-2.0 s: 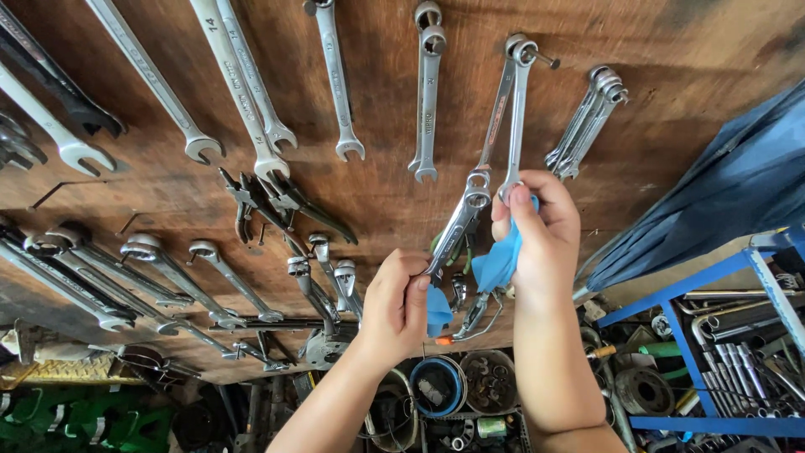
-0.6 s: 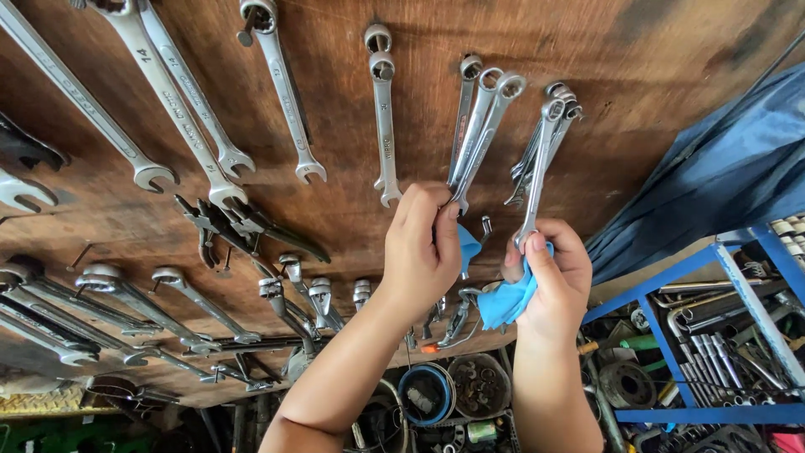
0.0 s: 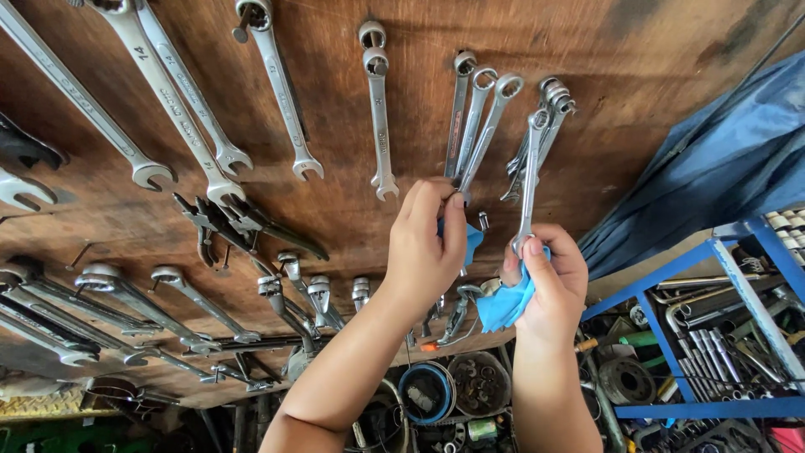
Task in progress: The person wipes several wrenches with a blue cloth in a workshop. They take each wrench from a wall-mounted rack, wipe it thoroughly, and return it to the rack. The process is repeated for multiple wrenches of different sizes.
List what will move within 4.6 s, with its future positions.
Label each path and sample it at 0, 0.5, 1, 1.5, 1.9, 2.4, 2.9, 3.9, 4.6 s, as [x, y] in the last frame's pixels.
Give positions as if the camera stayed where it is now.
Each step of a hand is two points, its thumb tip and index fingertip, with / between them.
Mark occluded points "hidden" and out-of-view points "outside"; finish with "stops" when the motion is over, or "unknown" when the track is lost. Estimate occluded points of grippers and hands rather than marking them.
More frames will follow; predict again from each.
small silver combination wrench: [530, 185] [530, 196] [450, 255] [370, 343] outside outside outside outside outside
pair of silver combination wrenches: [479, 136] [472, 125] [465, 114] [465, 114] hidden hidden hidden hidden hidden
blue wiping cloth: [504, 303] [507, 313] [459, 362] [414, 420] outside outside outside outside outside
blue wiping cloth: [470, 242] [468, 238] [427, 331] [331, 431] outside outside outside hidden outside
left hand: [458, 199]/[454, 196] [463, 193]/[455, 194] [450, 273]/[445, 261] [359, 366]/[358, 358] outside outside outside outside outside
right hand: [534, 243]/[523, 241] [536, 253]/[525, 251] [463, 310]/[456, 301] [441, 385]/[436, 358] outside outside outside outside outside

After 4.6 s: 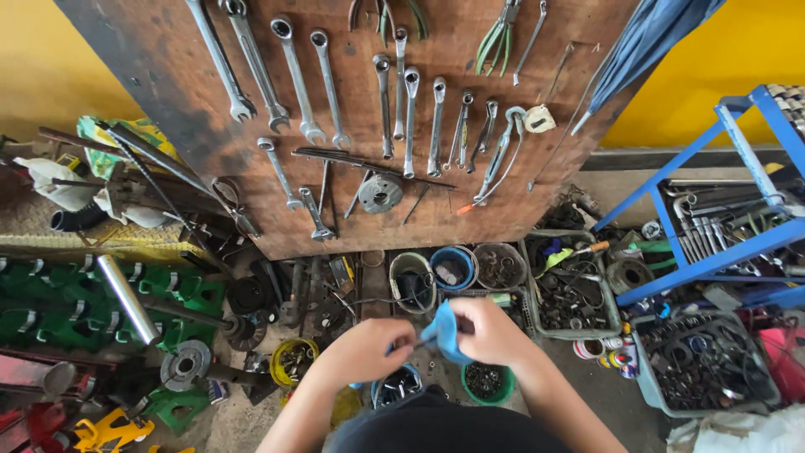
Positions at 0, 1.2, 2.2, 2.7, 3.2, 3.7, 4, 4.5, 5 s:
small silver combination wrench: [419, 342] [435, 297] [412, 314] [414, 314] [409, 325] [405, 317] [417, 320] [420, 328] [432, 317]
blue wiping cloth: [444, 331] [480, 312] [453, 334] [455, 335] [444, 345] [435, 355] [431, 352] [434, 349] [449, 332]
blue wiping cloth: [358, 381] [364, 323] [326, 341] [314, 347] [352, 313] [378, 284] [406, 284] [398, 304] [396, 313]
left hand: [408, 353]/[408, 346] [360, 298]/[360, 284] [354, 320]/[363, 293] [318, 330]/[316, 330] [355, 295]/[354, 289] [376, 279]/[367, 271] [382, 290]/[376, 280] [390, 302]/[385, 286] [382, 303]/[378, 295]
right hand: [448, 338]/[438, 334] [474, 298]/[469, 294] [450, 319]/[447, 321] [452, 319]/[447, 318] [442, 328]/[437, 332] [438, 341]/[424, 338] [430, 335]/[416, 329] [434, 339]/[421, 325] [450, 324]/[446, 316]

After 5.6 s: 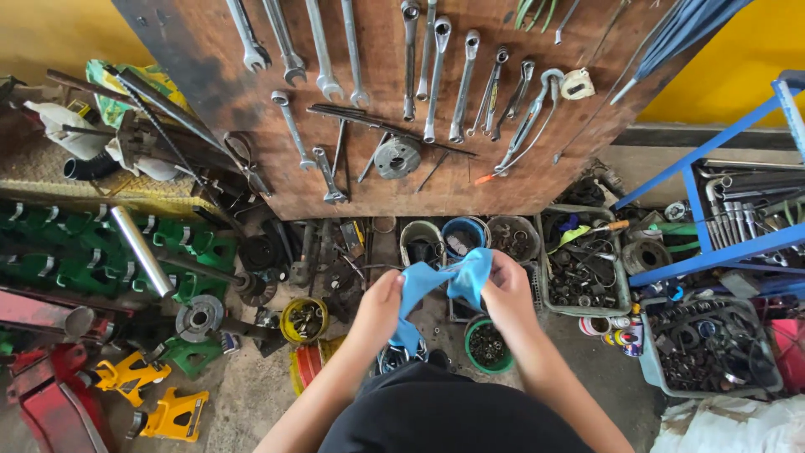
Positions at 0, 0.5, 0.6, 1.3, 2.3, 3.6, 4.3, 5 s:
small silver combination wrench: [447, 273] [449, 272] [449, 271] [466, 255] [458, 253] [416, 295] [419, 301] [417, 288]
blue wiping cloth: [470, 277] [472, 274] [472, 272] [470, 256] [442, 282] [432, 328] [431, 323] [434, 308]
blue wiping cloth: [414, 297] [419, 285] [422, 283] [429, 308] [421, 282] [392, 261] [399, 272] [397, 277]
left hand: [402, 279]/[404, 287] [408, 276]/[407, 288] [411, 276]/[412, 287] [428, 291]/[446, 284] [423, 284]/[418, 285] [384, 256]/[392, 250] [393, 266]/[391, 257] [388, 260]/[393, 262]
right hand: [469, 270]/[467, 268] [479, 262]/[471, 263] [478, 262]/[471, 260] [479, 240]/[460, 239] [437, 278]/[433, 276] [431, 318]/[418, 328] [426, 319]/[412, 319] [429, 301]/[420, 296]

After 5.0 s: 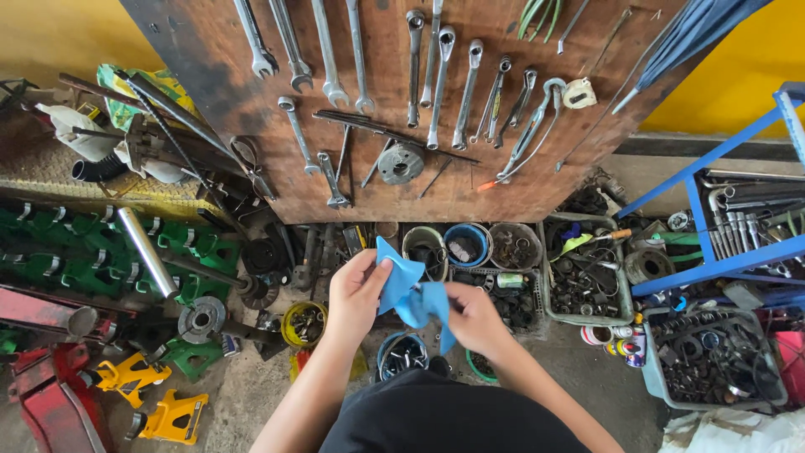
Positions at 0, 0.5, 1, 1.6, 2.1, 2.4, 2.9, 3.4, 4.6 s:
small silver combination wrench: [418, 291] [438, 280] [421, 267] [456, 286] [440, 279] [433, 284] [415, 295] [392, 313] [417, 239]
blue wiping cloth: [434, 311] [467, 283] [467, 281] [478, 276] [464, 287] [456, 291] [441, 309] [412, 334] [421, 268]
blue wiping cloth: [398, 279] [400, 298] [380, 283] [431, 309] [401, 289] [392, 292] [376, 292] [356, 299] [392, 211]
left hand: [389, 263]/[394, 264] [397, 277]/[392, 288] [371, 263]/[374, 272] [425, 306]/[413, 311] [399, 279]/[398, 292] [390, 283]/[387, 293] [372, 274]/[376, 289] [356, 279]/[355, 296] [402, 220]/[414, 223]
right hand: [430, 304]/[420, 299] [476, 265]/[458, 269] [473, 276]/[452, 271] [489, 262]/[475, 262] [474, 270]/[458, 272] [463, 282]/[450, 277] [444, 298]/[435, 295] [418, 325]/[405, 321] [429, 262]/[423, 259]

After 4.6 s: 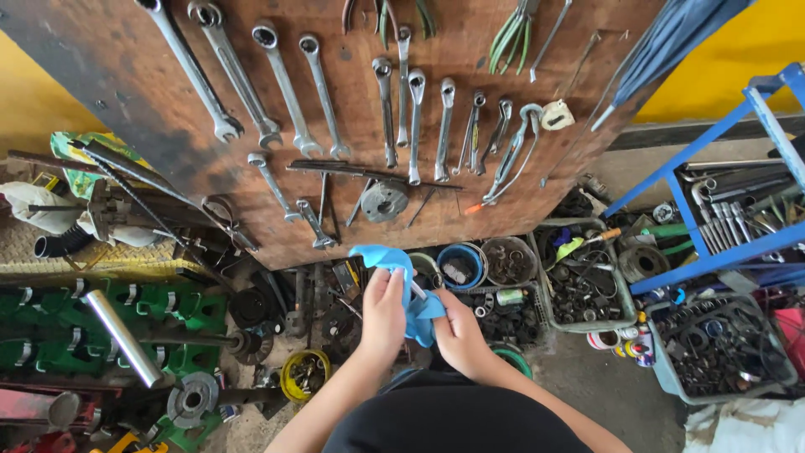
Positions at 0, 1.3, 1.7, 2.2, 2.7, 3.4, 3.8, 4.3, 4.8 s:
small silver combination wrench: [416, 288] [449, 190] [453, 178] [455, 174] [459, 184] [462, 177] [463, 178] [508, 164] [558, 131]
blue wiping cloth: [424, 317] [467, 224] [472, 211] [471, 212] [477, 221] [481, 225] [482, 230] [510, 191] [552, 165]
blue wiping cloth: [386, 263] [446, 189] [452, 181] [452, 175] [447, 178] [452, 175] [461, 181] [465, 122] [556, 39]
left hand: [398, 271]/[410, 272] [451, 189]/[466, 190] [463, 186]/[477, 188] [461, 177]/[478, 182] [455, 183]/[466, 183] [469, 185]/[474, 190] [476, 193]/[482, 196] [471, 129]/[479, 124] [571, 14]/[566, 9]
right hand: [432, 310]/[425, 307] [468, 218]/[462, 220] [474, 208]/[461, 200] [475, 209]/[463, 202] [480, 196]/[461, 203] [484, 200]/[478, 205] [489, 198]/[472, 203] [517, 182]/[503, 180] [566, 156]/[554, 152]

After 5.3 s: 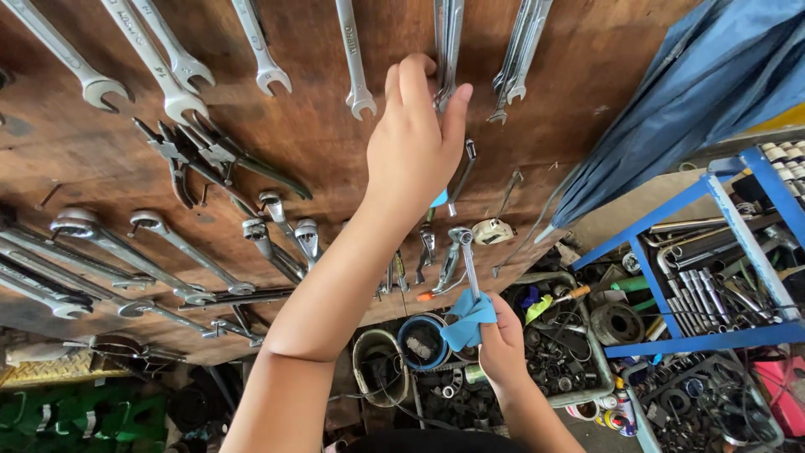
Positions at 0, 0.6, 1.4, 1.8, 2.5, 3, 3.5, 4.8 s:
small silver combination wrench: [472, 274] [467, 270] [469, 246] [466, 150] [361, 186] hidden hidden hidden
pair of silver combination wrenches: [448, 44] [453, 30] [449, 79] [387, 200] [365, 189] [320, 183] [242, 202] [275, 238]
slim dull steel combination wrench: [419, 28] [419, 28] [419, 28] [419, 28] [419, 28] [419, 28] [419, 28] [441, 35]
blue wiping cloth: [468, 321] [463, 315] [462, 295] [444, 208] [392, 226] [381, 233] [412, 213] [403, 178]
blue wiping cloth: [439, 199] hidden hidden [402, 281] [374, 272] [357, 256] [314, 257] [290, 306]
left hand: [466, 92]/[429, 67] [458, 76]/[440, 74] [445, 136]/[422, 113] [388, 230]/[380, 222] [362, 213]/[366, 199] [333, 204]/[336, 203] [259, 216]/[263, 215] [264, 260]/[269, 254]
right hand: [482, 307]/[468, 305] [479, 299]/[464, 295] [479, 281]/[466, 274] [467, 191]/[456, 184] [390, 219]/[383, 208] [391, 243]/[376, 236] [432, 185]/[418, 172] [422, 111]/[413, 114]

